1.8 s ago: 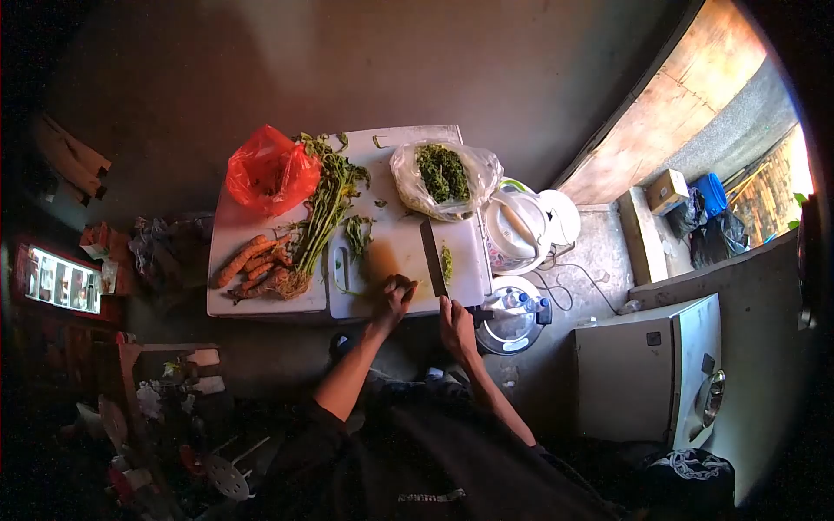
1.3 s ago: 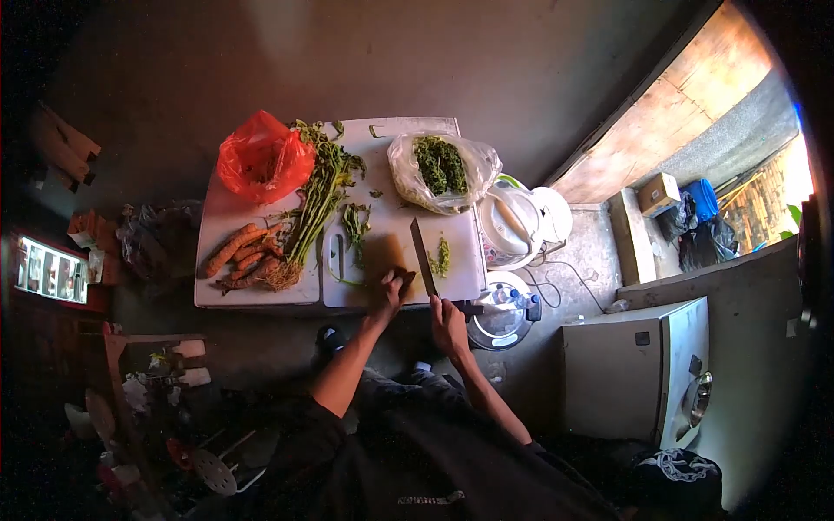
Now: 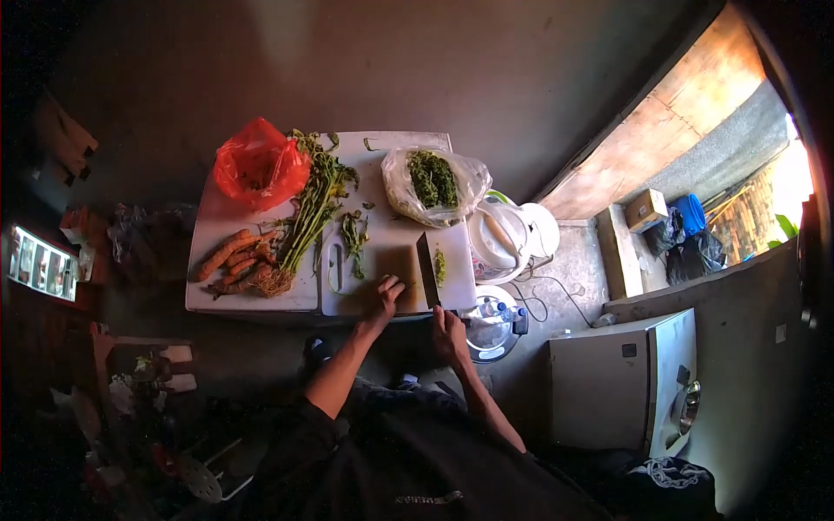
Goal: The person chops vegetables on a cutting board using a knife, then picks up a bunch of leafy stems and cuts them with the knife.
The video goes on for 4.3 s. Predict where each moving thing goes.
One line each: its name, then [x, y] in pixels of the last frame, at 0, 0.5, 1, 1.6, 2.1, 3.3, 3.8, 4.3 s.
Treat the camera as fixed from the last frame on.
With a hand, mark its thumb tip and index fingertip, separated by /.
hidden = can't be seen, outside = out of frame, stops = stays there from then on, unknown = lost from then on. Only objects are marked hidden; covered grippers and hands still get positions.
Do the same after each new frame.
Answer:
large kitchen knife: [430, 276] [426, 273] [424, 266] [420, 261] [420, 256] [417, 261] [416, 255] [417, 262]
right hand: [440, 306]/[439, 324] [433, 303]/[435, 318] [432, 296]/[433, 311] [427, 291]/[430, 306] stops

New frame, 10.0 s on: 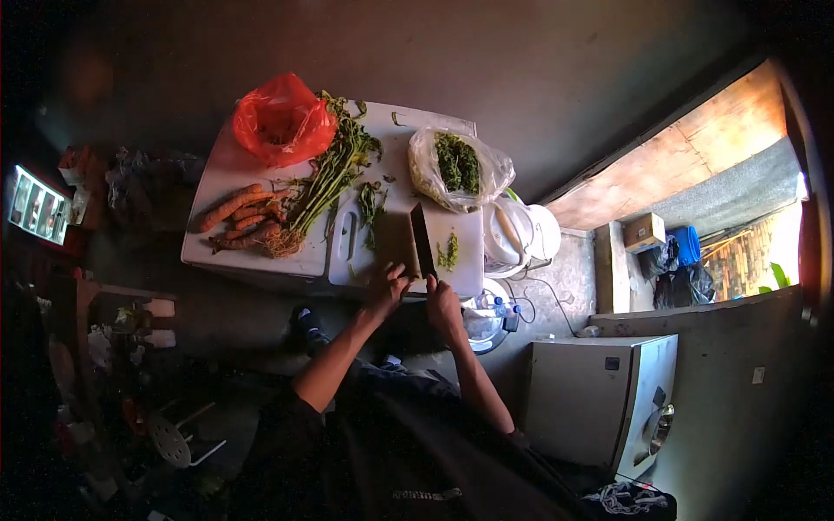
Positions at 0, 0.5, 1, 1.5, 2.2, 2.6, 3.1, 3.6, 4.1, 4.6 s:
large kitchen knife: [424, 246] [422, 251] [422, 253] [422, 259] [453, 259] [451, 266] [444, 266] [446, 258] [440, 259] [435, 255]
thin green celery stalk: [379, 280] [379, 280] [380, 283] [383, 283] [391, 277] stops
right hand: [432, 278]/[435, 295] [428, 282]/[432, 296] [427, 285]/[430, 299] [429, 293]/[432, 309] [463, 285]/[463, 302] [456, 297]/[457, 308] [449, 299]/[449, 313] [449, 288]/[446, 301] [445, 292]/[447, 307] [440, 287]/[443, 303]

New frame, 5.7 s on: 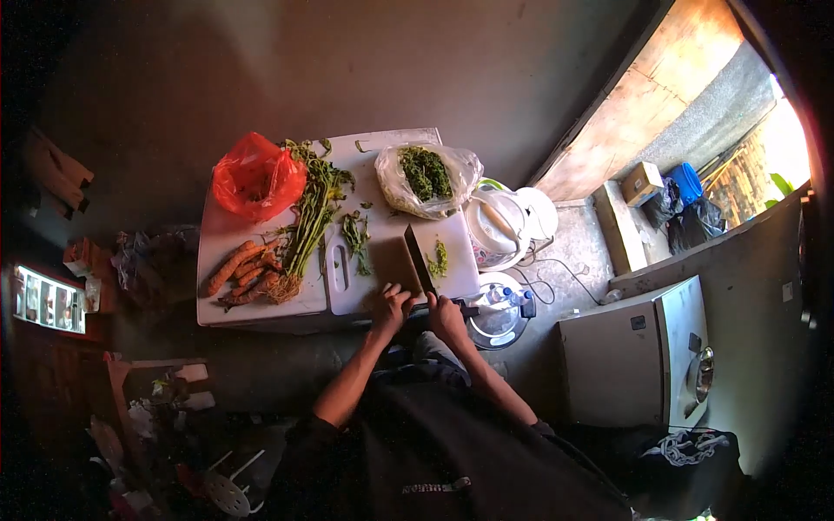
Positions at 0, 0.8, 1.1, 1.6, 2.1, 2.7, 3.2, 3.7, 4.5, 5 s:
right hand: [429, 294]/[436, 310] [431, 295]/[437, 310] [429, 290]/[437, 305] [427, 292]/[435, 306] [429, 296]/[437, 311] [426, 293]/[433, 306] [424, 294]/[432, 304] [448, 285]/[453, 296] [438, 297]/[444, 306] [430, 283]/[436, 292]

